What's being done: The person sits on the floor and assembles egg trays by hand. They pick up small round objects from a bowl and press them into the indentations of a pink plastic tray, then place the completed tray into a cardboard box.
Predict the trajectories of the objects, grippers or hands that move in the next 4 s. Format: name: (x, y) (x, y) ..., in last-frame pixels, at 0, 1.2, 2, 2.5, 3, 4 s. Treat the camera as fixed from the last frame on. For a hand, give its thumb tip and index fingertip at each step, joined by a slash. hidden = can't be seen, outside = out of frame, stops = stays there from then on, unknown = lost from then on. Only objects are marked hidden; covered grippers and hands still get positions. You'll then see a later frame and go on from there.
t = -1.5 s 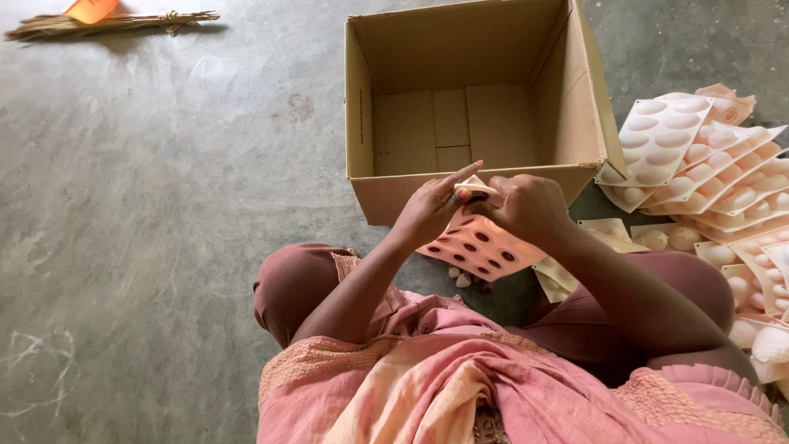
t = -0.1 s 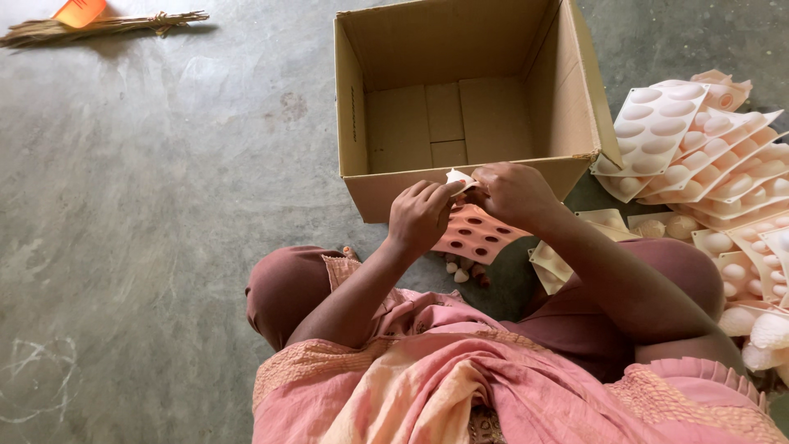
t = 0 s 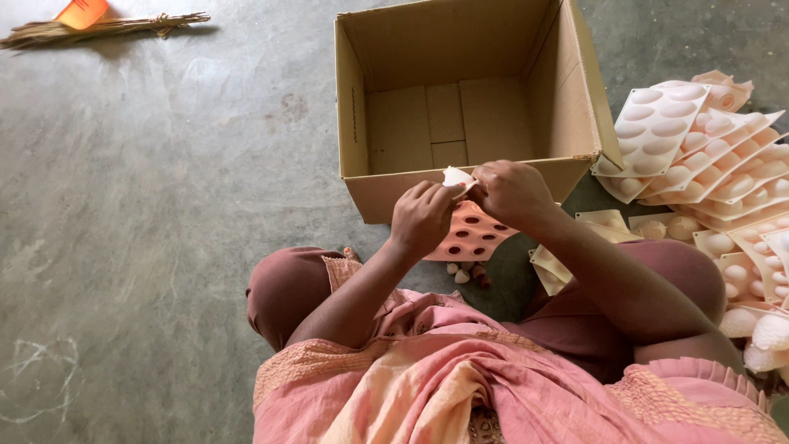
left hand: (455, 198)/(458, 188) (457, 196)/(466, 168) (459, 185)/(457, 156) (452, 191)/(460, 160) (467, 200)/(466, 161) (463, 183)/(463, 173)
right hand: (462, 191)/(479, 184) (464, 202)/(478, 201) (476, 183)/(470, 185) (470, 191)/(480, 199) (471, 193)/(475, 200) (469, 201)/(468, 203)

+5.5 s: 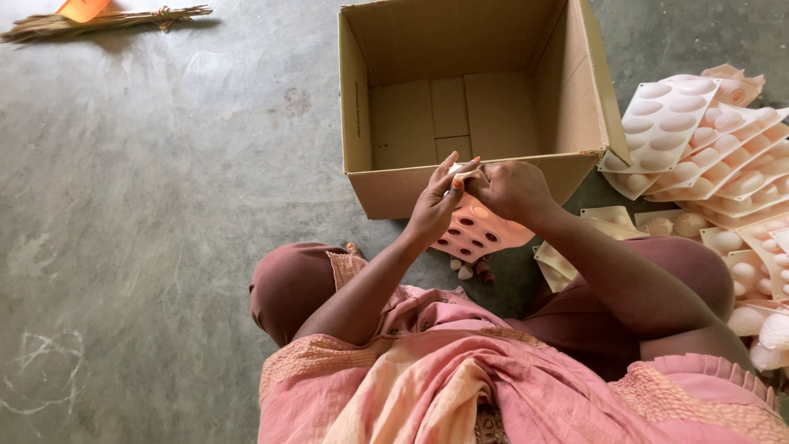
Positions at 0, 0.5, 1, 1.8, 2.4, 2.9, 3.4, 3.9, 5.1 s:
pink silicone mold tray: (476, 226) (476, 228) (477, 224) (474, 224) (475, 224) (475, 225) (475, 227) (472, 228) (447, 190)
left hand: (463, 182)/(478, 167) (475, 194)/(463, 149) (467, 189)/(475, 164) (443, 174)/(476, 172) (442, 177)/(469, 181) (446, 176)/(473, 178) (447, 179)/(475, 177) (470, 202)/(476, 177) (414, 172)/(416, 159)
right hand: (462, 180)/(484, 185) (470, 188)/(480, 185) (480, 185)/(479, 191) (479, 183)/(480, 195) (478, 184)/(478, 194) (478, 185)/(482, 198) (478, 188)/(476, 195) (478, 187)/(481, 197) (504, 155)/(503, 151)

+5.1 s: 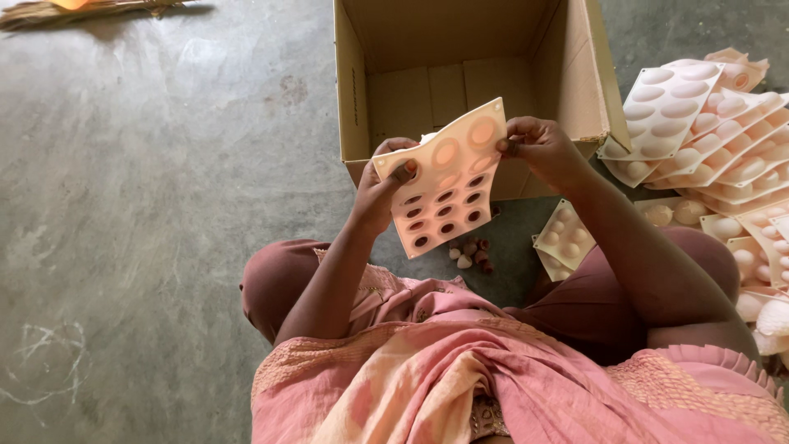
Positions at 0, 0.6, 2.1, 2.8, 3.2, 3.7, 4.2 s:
pink silicone mold tray: (444, 181) (463, 180) (475, 185) (463, 206) (477, 211) (411, 172) (365, 173)
left hand: (410, 164)/(412, 150) (416, 178)/(413, 158) (439, 191)/(461, 171) (461, 220)/(489, 187) (473, 219)/(496, 188) (393, 183)/(409, 151) (357, 183)/(373, 156)
right hand: (502, 144)/(501, 141) (508, 152)/(508, 151) (533, 125)/(535, 114) (488, 146)/(484, 147) (464, 142)/(461, 144) (510, 131)/(520, 122) (489, 255)/(479, 244)

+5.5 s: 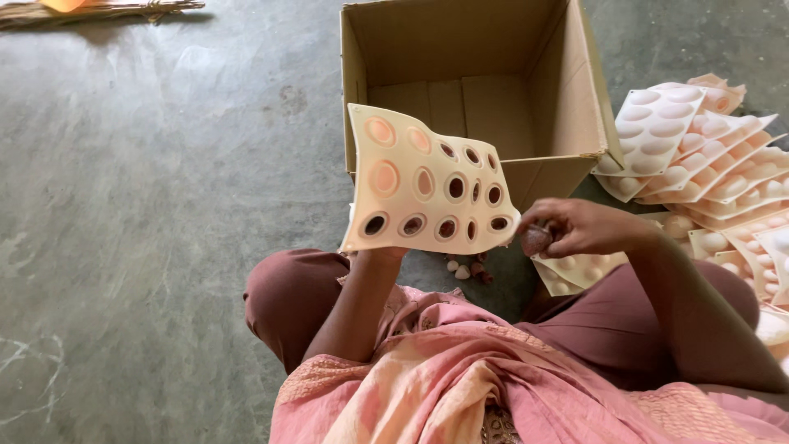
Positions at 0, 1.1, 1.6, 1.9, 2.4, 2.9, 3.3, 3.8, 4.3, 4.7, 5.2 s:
pink silicone mold tray: (425, 185) (436, 201) (460, 205) (447, 203) (458, 205) (464, 205) (466, 207) (465, 203) (468, 212) (474, 211) (468, 184)
small round reddish-brown piece: (535, 241) (457, 205) (462, 203) (465, 202) (475, 209) (476, 208) (468, 206) (458, 204) (460, 208) (465, 197) (476, 177)
left hand: (394, 182)/(408, 162) (418, 179)/(441, 154) (438, 203)/(449, 180) (428, 196)/(446, 181) (455, 217)/(465, 190) (463, 225)/(465, 190) (464, 226)/(462, 190) (442, 220)/(453, 175) (453, 218)/(463, 180) (443, 194)/(446, 173) (453, 194)/(446, 167)
right hand: (543, 259)/(519, 234) (469, 225)/(458, 187) (464, 219)/(461, 198) (471, 214)/(462, 185) (479, 212)/(487, 185) (470, 210)/(483, 190) (462, 205)/(466, 175) (483, 202)/(503, 159) (474, 212)/(474, 154) (476, 197)/(474, 173) (489, 177)/(490, 153)

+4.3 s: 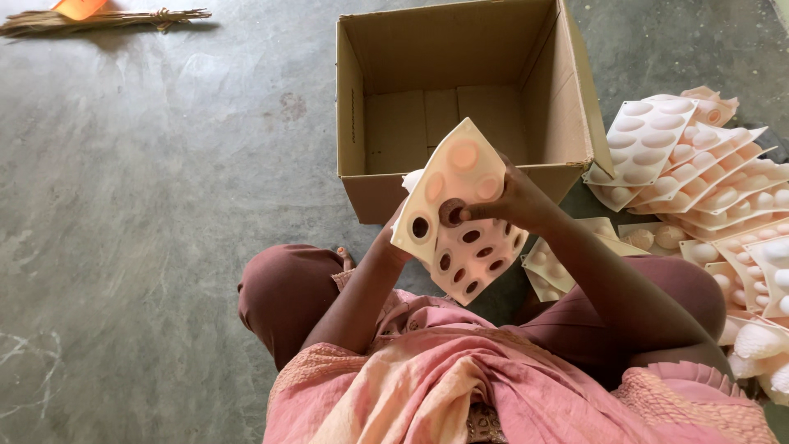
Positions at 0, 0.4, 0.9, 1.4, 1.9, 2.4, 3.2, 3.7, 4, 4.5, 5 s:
pink silicone mold tray: (460, 216) (466, 217) (461, 189) (454, 193) (465, 193) (463, 205) (471, 204) (468, 202) (447, 195) (448, 202) (446, 207)
small round reddish-brown piece: (452, 212) (459, 203) (469, 183) (461, 188) (461, 192) hidden hidden hidden (443, 183) stops
left hand: (445, 221)/(456, 186) (438, 200)/(441, 180) (446, 198)/(441, 174) (450, 204)/(443, 192) (454, 201)/(447, 181) (454, 203)/(451, 187) (450, 213)/(451, 199) (448, 216)/(452, 203) (429, 181)/(424, 174) (451, 198)/(417, 174) (448, 194)/(419, 176)
right hand: (465, 216)/(467, 161) (468, 203)/(468, 180) (481, 183)/(483, 161) (472, 193)/(474, 172) (465, 207)/(464, 174) (464, 202)/(465, 185) (461, 194)/(464, 174) (449, 196)/(453, 173) (460, 191)/(464, 166) (464, 200)/(461, 177) (461, 204)/(457, 184)

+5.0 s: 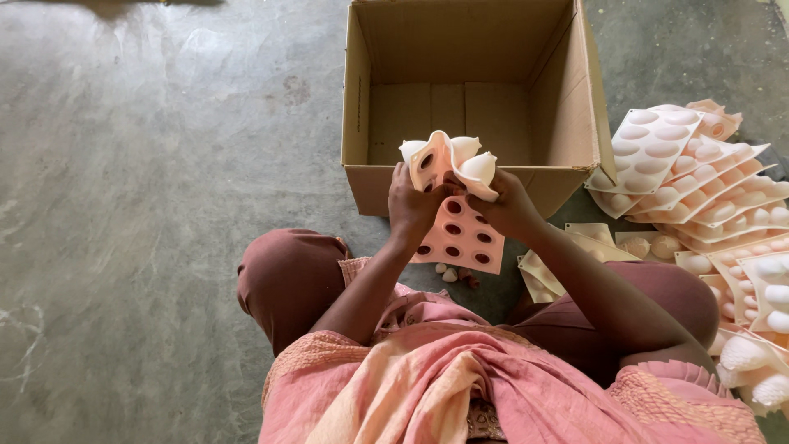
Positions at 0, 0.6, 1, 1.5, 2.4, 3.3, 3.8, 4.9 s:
pink silicone mold tray: (454, 201) (451, 205) (465, 194) (472, 207) (453, 196) (453, 209) stops
small round reddish-brown piece: (452, 183) (459, 183) (465, 184) (467, 192) (454, 186) (450, 192) hidden (457, 200)
left hand: (457, 188)/(428, 167) (455, 187)/(428, 161) (451, 185)/(445, 174) (462, 195)/(463, 187) (433, 181)/(433, 177) (451, 191)/(430, 167) (447, 191)/(428, 170) (437, 191)/(441, 191)
right hand: (469, 199)/(466, 178) (462, 212)/(458, 195) (469, 196)/(471, 166) (464, 194)/(466, 178) (469, 192)/(473, 168) (465, 216)/(463, 198) (465, 227)/(456, 210) (461, 205)/(466, 177)

